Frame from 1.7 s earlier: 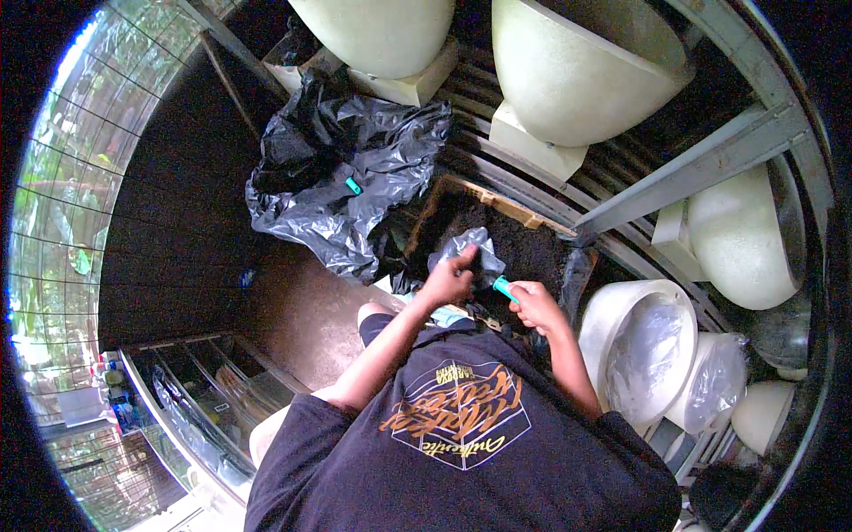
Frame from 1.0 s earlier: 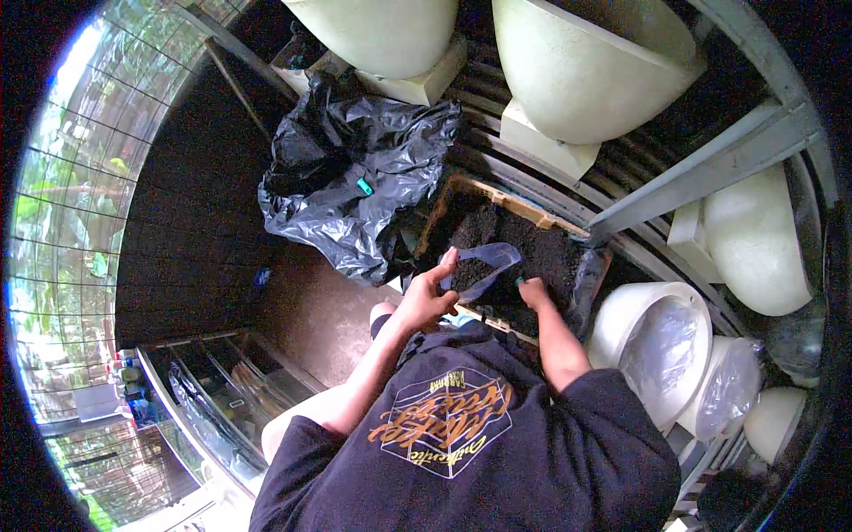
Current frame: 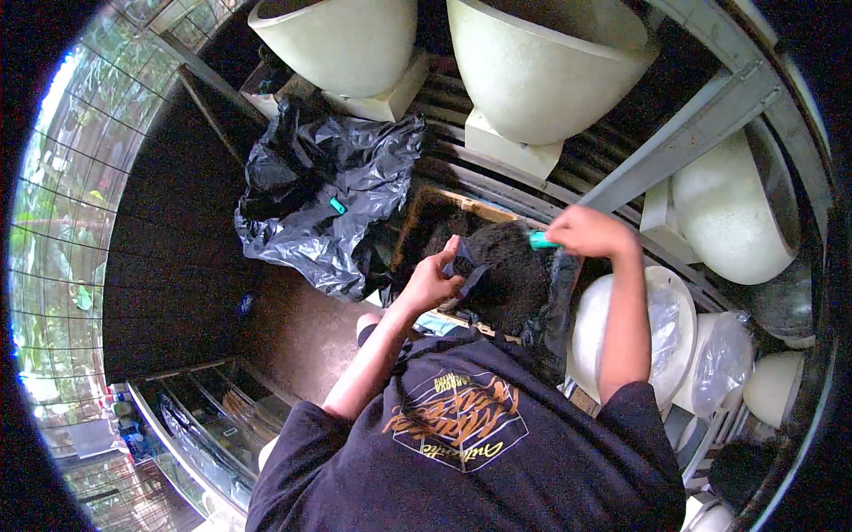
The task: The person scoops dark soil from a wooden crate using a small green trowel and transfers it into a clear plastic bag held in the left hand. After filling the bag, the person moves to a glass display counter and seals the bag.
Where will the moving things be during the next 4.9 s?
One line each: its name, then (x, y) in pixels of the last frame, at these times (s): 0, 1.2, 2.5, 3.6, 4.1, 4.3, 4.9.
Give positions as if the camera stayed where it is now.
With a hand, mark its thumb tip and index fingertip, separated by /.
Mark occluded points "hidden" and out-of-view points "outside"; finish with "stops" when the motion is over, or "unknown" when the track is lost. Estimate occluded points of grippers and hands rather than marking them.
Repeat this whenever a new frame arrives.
clear plastic bag with soil: (465, 271) (448, 274) (430, 252) (427, 254) (420, 279) (420, 265) (440, 268)
small green-handled trowel: (527, 241) (503, 292) (503, 292) (503, 292) (503, 292) (503, 292) (508, 283)
left hand: (457, 279)/(456, 239) (420, 293)/(429, 254) (393, 254)/(389, 241) (387, 261)/(383, 252) (392, 274)/(383, 271) (382, 265)/(373, 266) (410, 284)/(406, 276)
right hand: (548, 239)/(557, 247) (443, 246)/(449, 238) (474, 218)/(477, 225) (457, 226)/(478, 230) (446, 260)/(451, 268) (470, 231)/(470, 233) (512, 299)/(523, 289)

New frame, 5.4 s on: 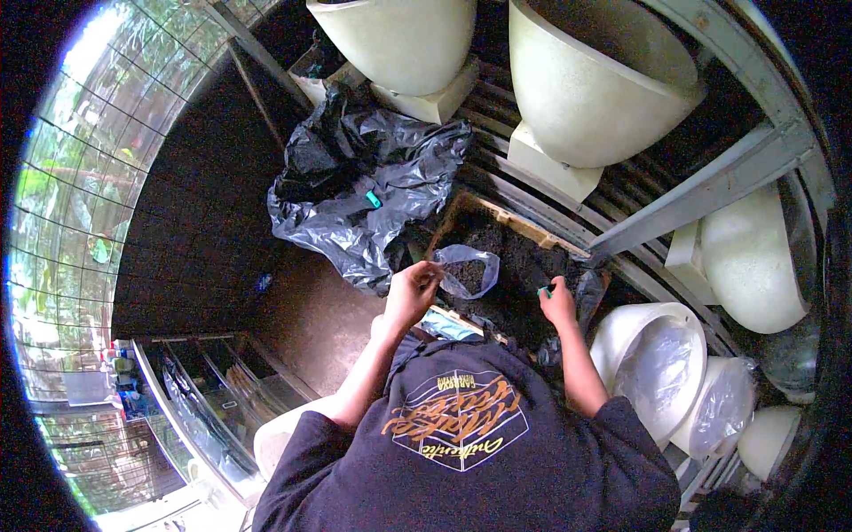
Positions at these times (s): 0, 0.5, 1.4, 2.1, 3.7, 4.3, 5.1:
clear plastic bag with soil: (466, 271) (480, 262) (471, 264) (425, 257) (138, 406) (132, 440) (130, 451)
small green-handled trowel: (542, 286) (535, 277) (522, 309) (522, 309) hidden hidden hidden
left hand: (441, 278)/(439, 269) (455, 261)/(454, 255) (440, 261)/(438, 257) (375, 264)/(377, 256) (143, 432)/(144, 431) (134, 462)/(136, 463) (134, 471)/(135, 471)
right hand: (542, 290)/(555, 280) (538, 286)/(547, 271) (514, 251)/(512, 237) (479, 231)/(477, 223) (124, 382)/(122, 380) (115, 426)/(116, 427) (114, 434)/(115, 434)

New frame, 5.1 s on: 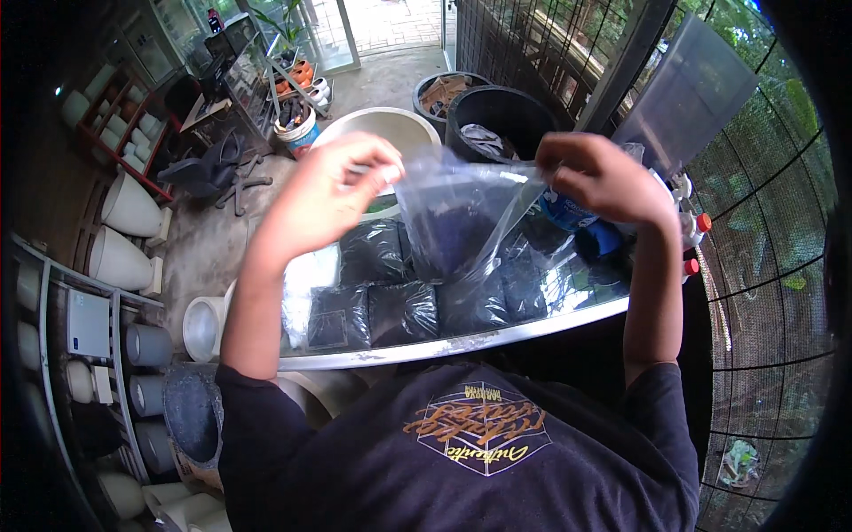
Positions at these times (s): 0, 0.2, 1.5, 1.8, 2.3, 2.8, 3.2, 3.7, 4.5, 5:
clear plastic bag with soil: (459, 219) (453, 223) (444, 216) (447, 226) stops
left hand: (393, 177)/(395, 174) (399, 188)/(402, 190) (403, 217)/(394, 194) (391, 207)/(376, 180) (371, 192)/(383, 194) (394, 210)/(389, 206) (378, 206)/(380, 201) (385, 214)/(374, 184) (391, 218)/(386, 198) (388, 211)/(392, 211)
right hand: (557, 168)/(556, 165) (542, 181)/(539, 178) (496, 219)/(507, 181) (557, 193)/(544, 177) (545, 190)/(532, 195) (518, 209)/(513, 215) (589, 203)/(557, 150) (546, 215)/(551, 160) (524, 214)/(517, 184) (505, 211)/(497, 205)

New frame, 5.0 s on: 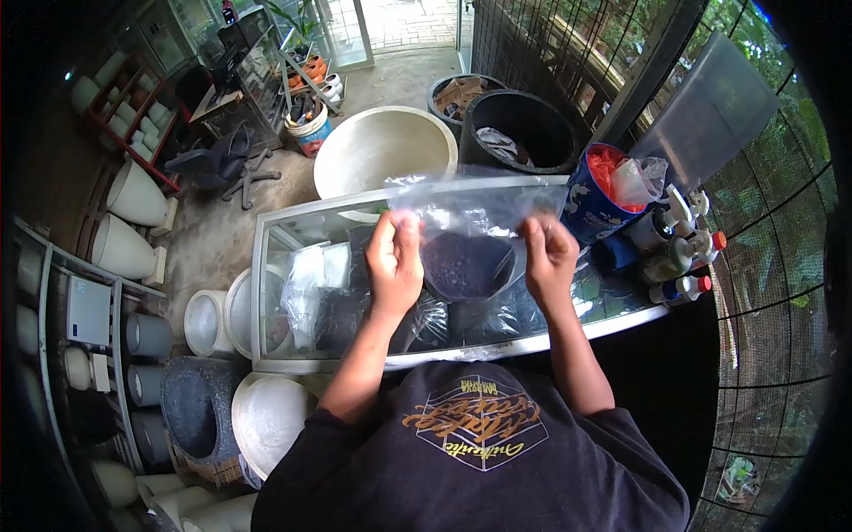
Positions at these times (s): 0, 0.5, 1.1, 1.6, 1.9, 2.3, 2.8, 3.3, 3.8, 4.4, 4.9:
clear plastic bag with soil: (470, 237) (467, 236) (470, 226) (467, 213) (464, 233) (469, 226) (461, 210) (427, 234) (442, 229) (440, 237) (445, 240)
left hand: (414, 216)/(416, 216) (426, 198)/(418, 181) (432, 201)/(409, 160) (415, 196)/(415, 185) (433, 215)/(415, 182) (438, 202)/(436, 196) (424, 185)/(426, 179) (376, 210)/(378, 209) (401, 242)/(386, 213) (390, 242)/(374, 210) (392, 248)/(383, 244)
right hand: (533, 224)/(524, 216) (525, 204)/(526, 189) (534, 204)/(534, 181) (534, 196)/(535, 202) (521, 215)/(528, 197) (524, 210)/(525, 201) (529, 203)/(527, 206) (479, 213)/(484, 210) (501, 226)/(509, 204) (508, 228)/(513, 204) (501, 241)/(499, 237)

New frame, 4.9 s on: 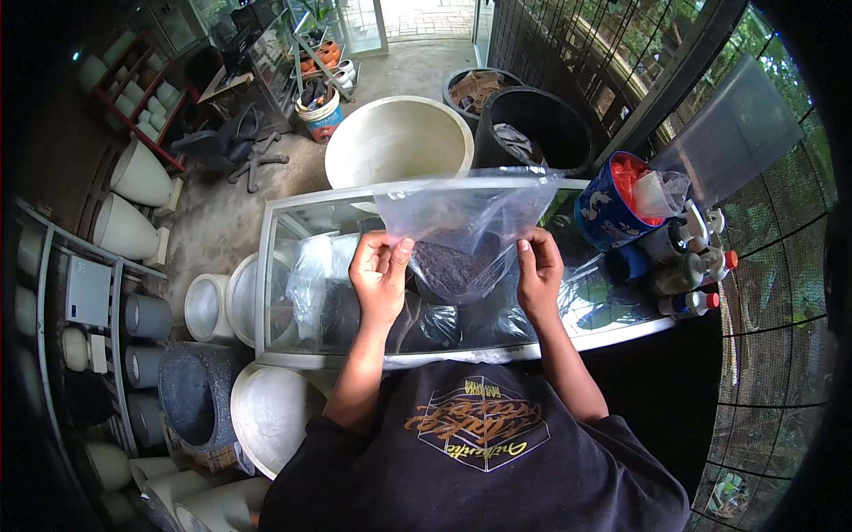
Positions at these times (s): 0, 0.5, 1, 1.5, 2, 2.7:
clear plastic bag with soil: (463, 239) (463, 246) (463, 265) (474, 283) (471, 272) (474, 275)
left hand: (409, 246)/(400, 242) (417, 252)/(416, 243) (421, 248)/(411, 262) (362, 256)/(377, 259) (412, 264)/(422, 261) (406, 266)/(396, 228)
right hand: (521, 244)/(519, 241) (504, 250)/(505, 246) (502, 247)/(507, 248) (576, 240)/(541, 239) (523, 246)/(506, 247) (532, 268)/(534, 230)

